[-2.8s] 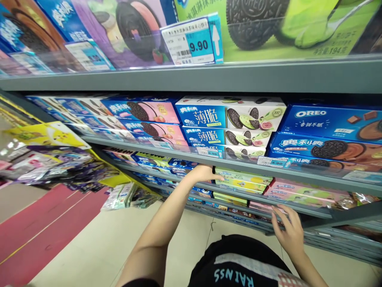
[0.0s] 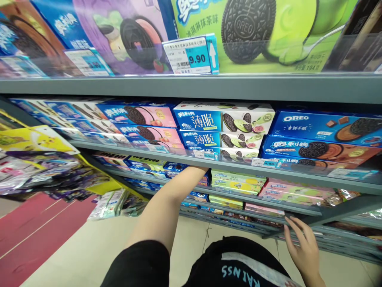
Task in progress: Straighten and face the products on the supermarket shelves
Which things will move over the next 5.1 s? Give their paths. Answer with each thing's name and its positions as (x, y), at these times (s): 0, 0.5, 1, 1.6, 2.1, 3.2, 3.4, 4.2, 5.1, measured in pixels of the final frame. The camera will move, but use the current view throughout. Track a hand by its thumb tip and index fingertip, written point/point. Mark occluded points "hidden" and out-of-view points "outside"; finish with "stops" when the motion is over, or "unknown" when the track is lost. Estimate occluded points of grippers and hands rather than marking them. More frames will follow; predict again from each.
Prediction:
light green and yellow cookie box: (238, 178) (238, 178) (239, 180) (187, 195) (149, 222) (174, 229) (174, 231) (189, 195) (269, 229)
light green and yellow cookie box: (236, 186) (236, 186) (236, 186) (239, 180) (224, 195) (234, 182) (235, 179) (259, 230) (267, 260)
right hand: (286, 228)/(286, 219) (286, 228)/(285, 218) (274, 215)/(272, 206) (223, 195)/(223, 189) (237, 201)/(218, 189) (245, 192)/(248, 176) (245, 187)/(251, 180) (281, 240)/(275, 223) (311, 272)/(307, 280)

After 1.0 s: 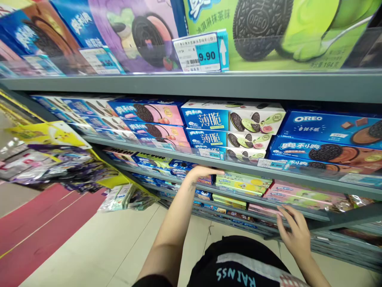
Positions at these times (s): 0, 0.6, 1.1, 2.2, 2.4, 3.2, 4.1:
light green and yellow cookie box: (244, 180) (191, 193) (155, 218) (179, 226) (179, 227) (194, 193) (273, 232)
light green and yellow cookie box: (240, 189) (243, 181) (228, 194) (239, 182) (240, 179) (263, 233) (270, 263)
left hand: (228, 173)/(227, 168) (178, 207)/(173, 190) (136, 230)/(134, 207) (152, 232)/(163, 203) (153, 233)/(163, 204) (176, 195)/(181, 188) (250, 240)/(251, 226)
right hand: (279, 218)/(277, 209) (227, 194)/(227, 189) (241, 202)/(223, 188) (249, 193)/(253, 177) (250, 188)/(256, 181) (287, 244)/(280, 227) (317, 280)/outside

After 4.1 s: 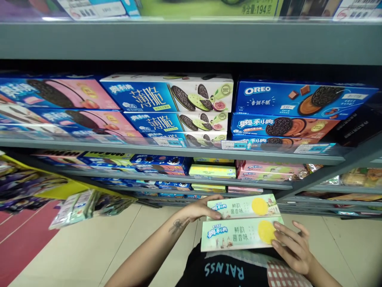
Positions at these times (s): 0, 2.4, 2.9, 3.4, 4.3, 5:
light green and yellow cookie box: (242, 234) (238, 233) (245, 235) (270, 244) (225, 219) (195, 194)
left hand: (220, 220)/(224, 206) (244, 247)/(243, 245) unknown

